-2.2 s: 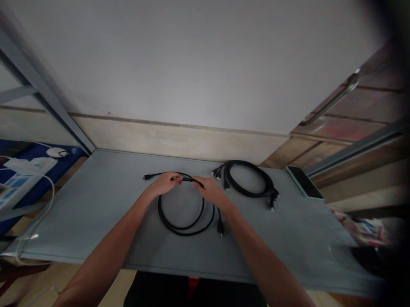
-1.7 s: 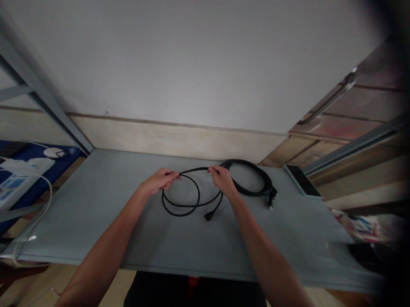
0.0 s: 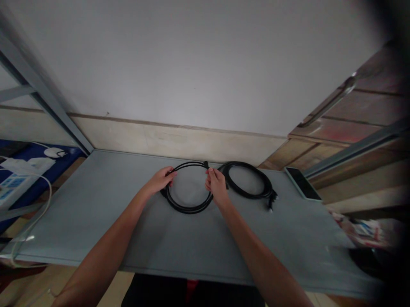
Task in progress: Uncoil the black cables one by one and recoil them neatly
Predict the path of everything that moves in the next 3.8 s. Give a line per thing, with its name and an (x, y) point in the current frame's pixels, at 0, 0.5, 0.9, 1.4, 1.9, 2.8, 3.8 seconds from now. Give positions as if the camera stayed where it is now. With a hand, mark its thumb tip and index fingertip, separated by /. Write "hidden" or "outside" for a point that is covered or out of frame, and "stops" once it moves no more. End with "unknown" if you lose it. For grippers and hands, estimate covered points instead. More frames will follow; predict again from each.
black HDMI cable: (189, 188) (185, 212) (188, 197) (184, 195) (183, 221) (184, 180) (175, 175)
left hand: (178, 173)/(175, 177) (185, 183)/(188, 184) (176, 179)/(169, 167) (171, 176)/(170, 175) (188, 188)/(190, 189) (168, 166)/(165, 162) (159, 163)/(159, 158)
right hand: (209, 167)/(207, 173) (190, 183)/(188, 187) (200, 175)/(197, 180) (199, 180)/(198, 187) (189, 189)/(185, 190) (205, 177)/(204, 176) (198, 175)/(197, 165)

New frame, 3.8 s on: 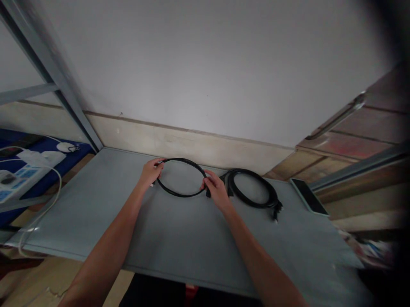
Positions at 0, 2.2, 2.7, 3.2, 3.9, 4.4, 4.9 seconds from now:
black HDMI cable: (181, 177) (166, 172) stops
black HDMI cable: (252, 188) (253, 184) (271, 174) (246, 188) (216, 205) (212, 214) (204, 212)
left hand: (166, 165)/(167, 160) (141, 160)/(141, 161) unknown
right hand: (205, 179)/(204, 170) (269, 175)/(266, 173) (296, 158)/(291, 159) unknown

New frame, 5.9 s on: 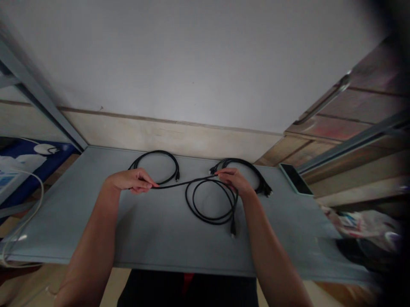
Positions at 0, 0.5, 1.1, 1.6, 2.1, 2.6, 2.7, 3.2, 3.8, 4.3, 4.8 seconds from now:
black HDMI cable: (207, 200) (208, 202) (205, 198) (202, 202) (202, 187) (199, 188) (195, 189) (196, 200) (192, 197) (199, 192) (193, 199)
left hand: (151, 187)/(159, 189) (158, 192)/(168, 190) (180, 189)/(186, 182) (192, 186)/(196, 185) (166, 161)/(169, 164) (155, 155)/(161, 154) (158, 154)/(163, 154) (168, 165)/(169, 165) (165, 159)/(166, 161) (156, 154)/(156, 156) (170, 162)/(172, 158)
right hand: (218, 175)/(215, 175) (219, 178)/(216, 178) (221, 173)/(218, 173) (209, 178)/(206, 178) (223, 168)/(219, 166) (213, 171)/(210, 169) (209, 173)/(207, 171) (208, 177)/(205, 175) (210, 169)/(208, 168) (229, 163)/(225, 160) (208, 172)/(202, 169)

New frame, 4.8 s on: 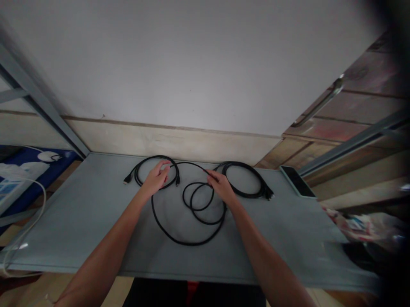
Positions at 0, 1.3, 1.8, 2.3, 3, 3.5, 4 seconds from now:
black HDMI cable: (193, 204) (195, 211) (185, 197) (190, 214) (196, 217) (188, 214) (195, 215)
left hand: (170, 167)/(172, 163) (169, 167)/(171, 170) (154, 161)/(156, 165) (172, 174)/(173, 171) (167, 166)/(169, 170) (160, 165)/(162, 169) (179, 176)/(180, 178)
right hand: (207, 176)/(202, 173) (213, 175)/(209, 177) (226, 169)/(220, 165) (214, 175)/(210, 173) (208, 179)/(201, 176) (218, 177)/(212, 170) (203, 177)/(203, 181)

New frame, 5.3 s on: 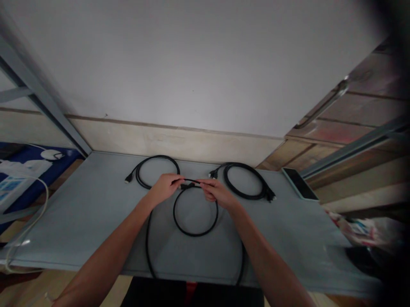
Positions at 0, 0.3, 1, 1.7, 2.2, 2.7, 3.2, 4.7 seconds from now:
black HDMI cable: (195, 224) (193, 218) (188, 209) (191, 219) (190, 217) (187, 217) (184, 219) (190, 214)
left hand: (183, 179)/(185, 179) (162, 164)/(164, 164) (147, 156)/(151, 161) (183, 180)/(186, 178) (154, 160)/(155, 158) (164, 166)/(165, 161) (180, 180)/(185, 176) (163, 167)/(166, 165)
right hand: (202, 184)/(195, 181) (220, 175)/(214, 171) (233, 169)/(231, 167) (212, 179)/(210, 178) (217, 178)/(216, 175) (211, 190)/(207, 188) (211, 188)/(208, 186) (239, 166)/(240, 165)

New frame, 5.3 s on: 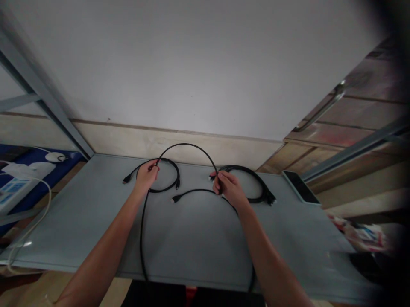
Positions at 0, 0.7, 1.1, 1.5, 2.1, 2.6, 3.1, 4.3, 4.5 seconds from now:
black HDMI cable: (193, 211) (204, 207) (206, 210) (204, 212) (201, 214) (199, 214) (193, 234) stops
left hand: (157, 167)/(161, 162) (173, 173)/(174, 171) (181, 176)/(182, 177) (182, 177)/(178, 173) (176, 170)/(173, 172) (179, 173)/(177, 174) (189, 190)/(189, 189) (189, 190)/(184, 197) (190, 189)/(186, 198)
right hand: (219, 174)/(211, 175) (233, 168)/(229, 173) (212, 183)/(208, 183) (199, 194)/(188, 196) (222, 169)/(223, 180) (219, 172)/(214, 173) (192, 193)/(187, 185) (191, 196)/(186, 194) (192, 194)/(189, 197)

